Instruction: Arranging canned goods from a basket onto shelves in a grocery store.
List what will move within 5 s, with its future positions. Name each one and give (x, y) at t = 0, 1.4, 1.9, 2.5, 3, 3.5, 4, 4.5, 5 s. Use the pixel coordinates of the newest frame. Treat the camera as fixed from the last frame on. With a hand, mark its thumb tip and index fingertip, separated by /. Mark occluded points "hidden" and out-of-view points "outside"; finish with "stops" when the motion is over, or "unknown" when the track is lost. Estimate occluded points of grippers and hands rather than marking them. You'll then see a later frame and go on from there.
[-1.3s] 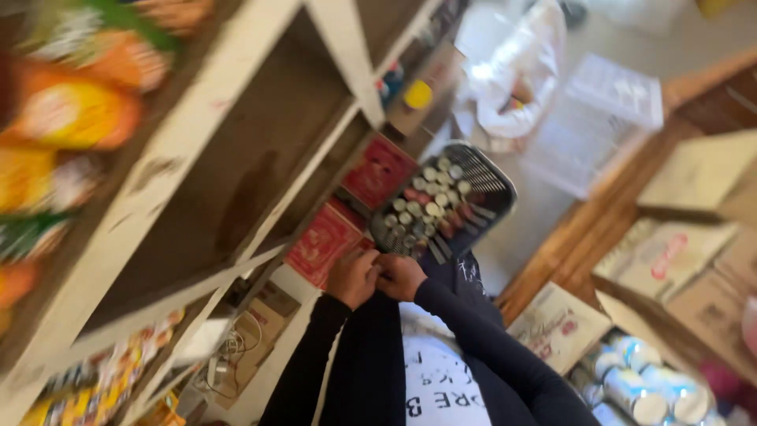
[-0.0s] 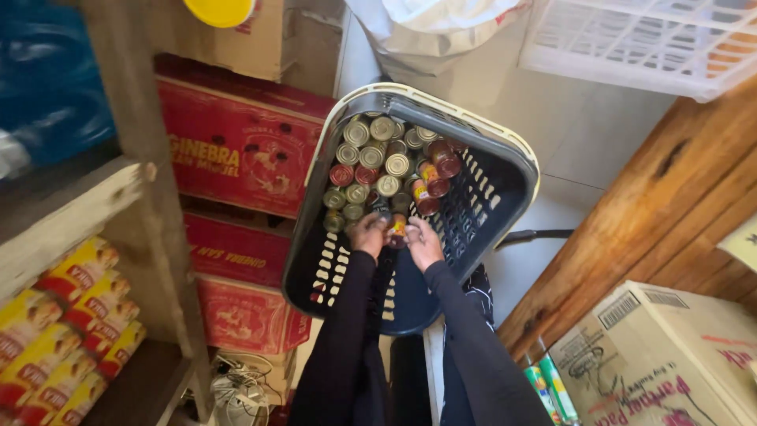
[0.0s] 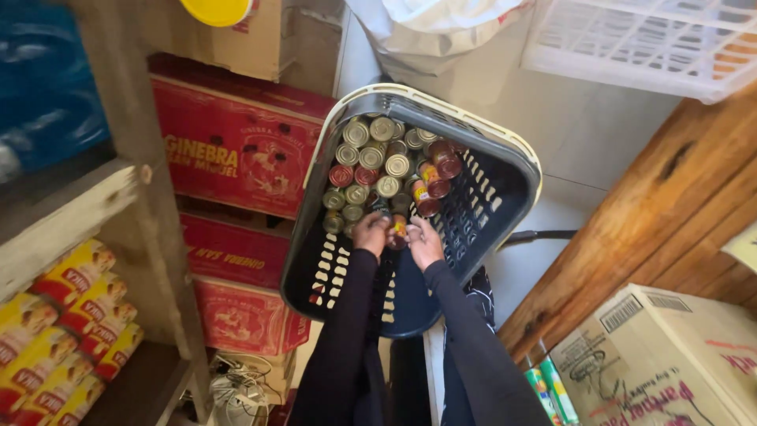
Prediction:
yellow Argentina can: hidden hidden hidden (362, 178) (415, 297) hidden hidden hidden hidden
orange CDO meat loaf can: (399, 230) (416, 204) (401, 229) (402, 232) hidden hidden hidden hidden hidden
left hand: (387, 217)/(386, 212) (385, 196)/(372, 167) (379, 163)/(371, 127) (378, 181)/(352, 160) (391, 317)/(379, 270) unknown
right hand: (410, 227)/(409, 219) (417, 203)/(414, 203) (409, 202)/(423, 192) (414, 224)/(422, 208) (452, 270)/(443, 259) unknown

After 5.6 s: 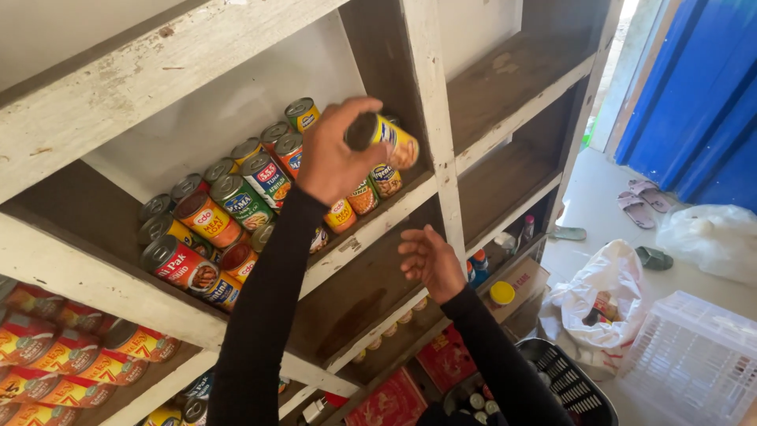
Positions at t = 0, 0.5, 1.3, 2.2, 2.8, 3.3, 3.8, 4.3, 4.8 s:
yellow Argentina can: (384, 140) (405, 135) (396, 125) (408, 151) stops
left hand: (387, 150)/(378, 107) (406, 138)/(397, 106) (395, 126)/(388, 95) (406, 137)/(399, 131) (395, 138)/(388, 143) (473, 288)/(476, 275) outside/(460, 420) outside outside
right hand: (430, 227)/(405, 237) (445, 244)/(433, 248) (436, 233)/(430, 230) (409, 208)/(419, 174) (410, 213)/(422, 174) (452, 309)/(449, 293) outside outside outside

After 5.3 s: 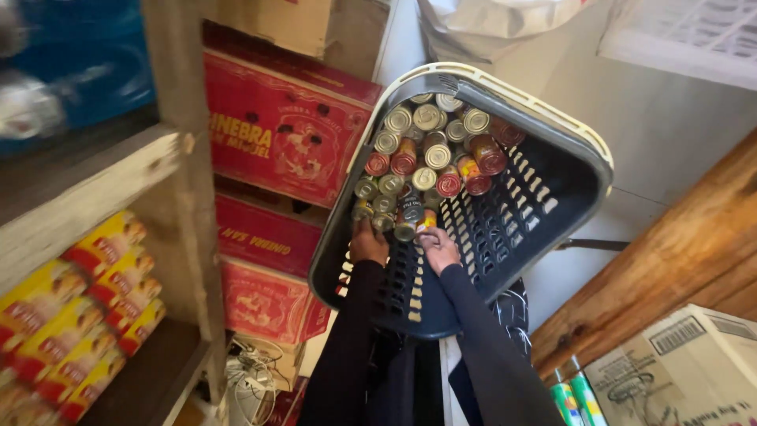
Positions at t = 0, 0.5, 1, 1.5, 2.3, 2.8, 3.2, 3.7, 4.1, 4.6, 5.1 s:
blue Uni-Pak squid can: (408, 215) (407, 210) (406, 253) outside hidden hidden hidden hidden hidden hidden hidden
left hand: (380, 235)/(367, 216) (374, 226)/(366, 214) (403, 243)/(390, 218) outside unknown
right hand: (426, 238)/(429, 228) (399, 214)/(421, 201) (410, 279)/(419, 240) outside unknown

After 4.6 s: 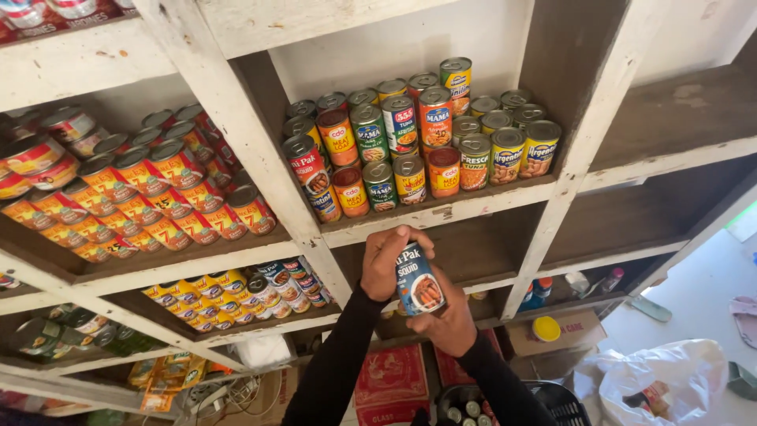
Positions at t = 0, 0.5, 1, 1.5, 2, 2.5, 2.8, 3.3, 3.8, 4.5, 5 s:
blue Uni-Pak squid can: (418, 279) (439, 272) (441, 287) (430, 273) (411, 240) (409, 251) (375, 217) (343, 159) stops
left hand: (402, 228)/(427, 246) (404, 233)/(430, 244) (429, 261)/(428, 259) (419, 248)/(416, 243) (413, 234)/(395, 222) (396, 261)/(397, 250) (360, 218)/(359, 213) (328, 158)/(331, 147) (326, 150)/(330, 142) stops
right hand: (409, 321)/(414, 266) (484, 269)/(430, 281) (452, 261)/(433, 268) (444, 264)/(440, 247) (404, 266)/(404, 225) (399, 273)/(402, 234) (403, 260)/(410, 217) (416, 246)/(416, 215) stops

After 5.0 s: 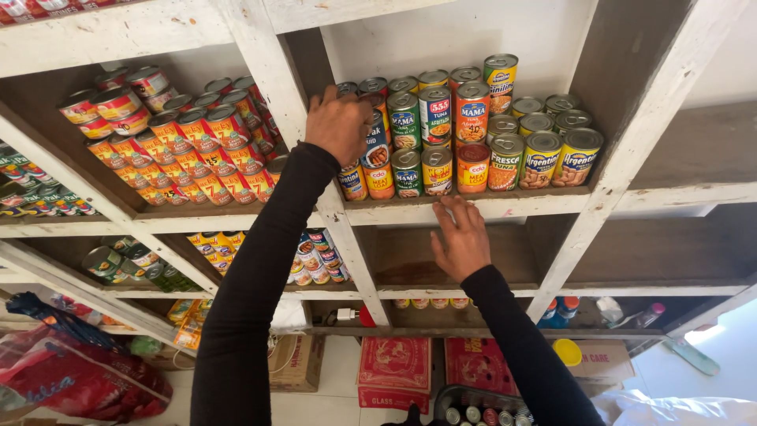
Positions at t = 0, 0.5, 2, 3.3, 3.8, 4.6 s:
left hand: (359, 128)/(362, 126) (343, 117)/(354, 103) outside outside outside outside
right hand: (435, 234)/(436, 204) (438, 235)/(440, 206) outside outside outside outside

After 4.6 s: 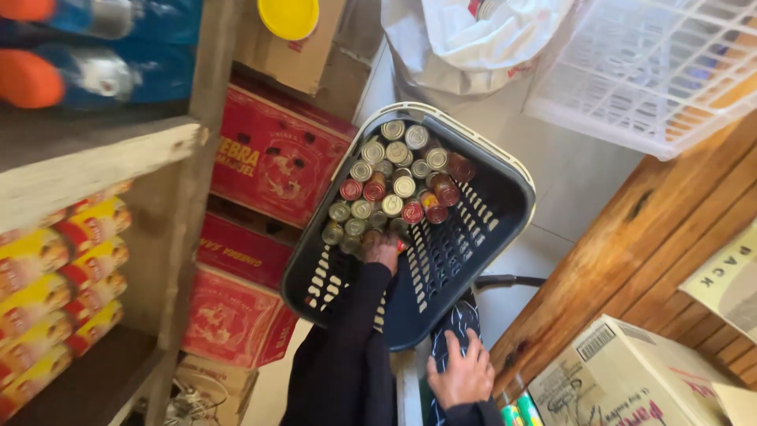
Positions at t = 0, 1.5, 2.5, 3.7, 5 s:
orange CDO meat loaf can: (396, 243) outside hidden hidden hidden
left hand: (392, 249)/(392, 229) outside unknown
right hand: (432, 362)/(450, 329) outside unknown

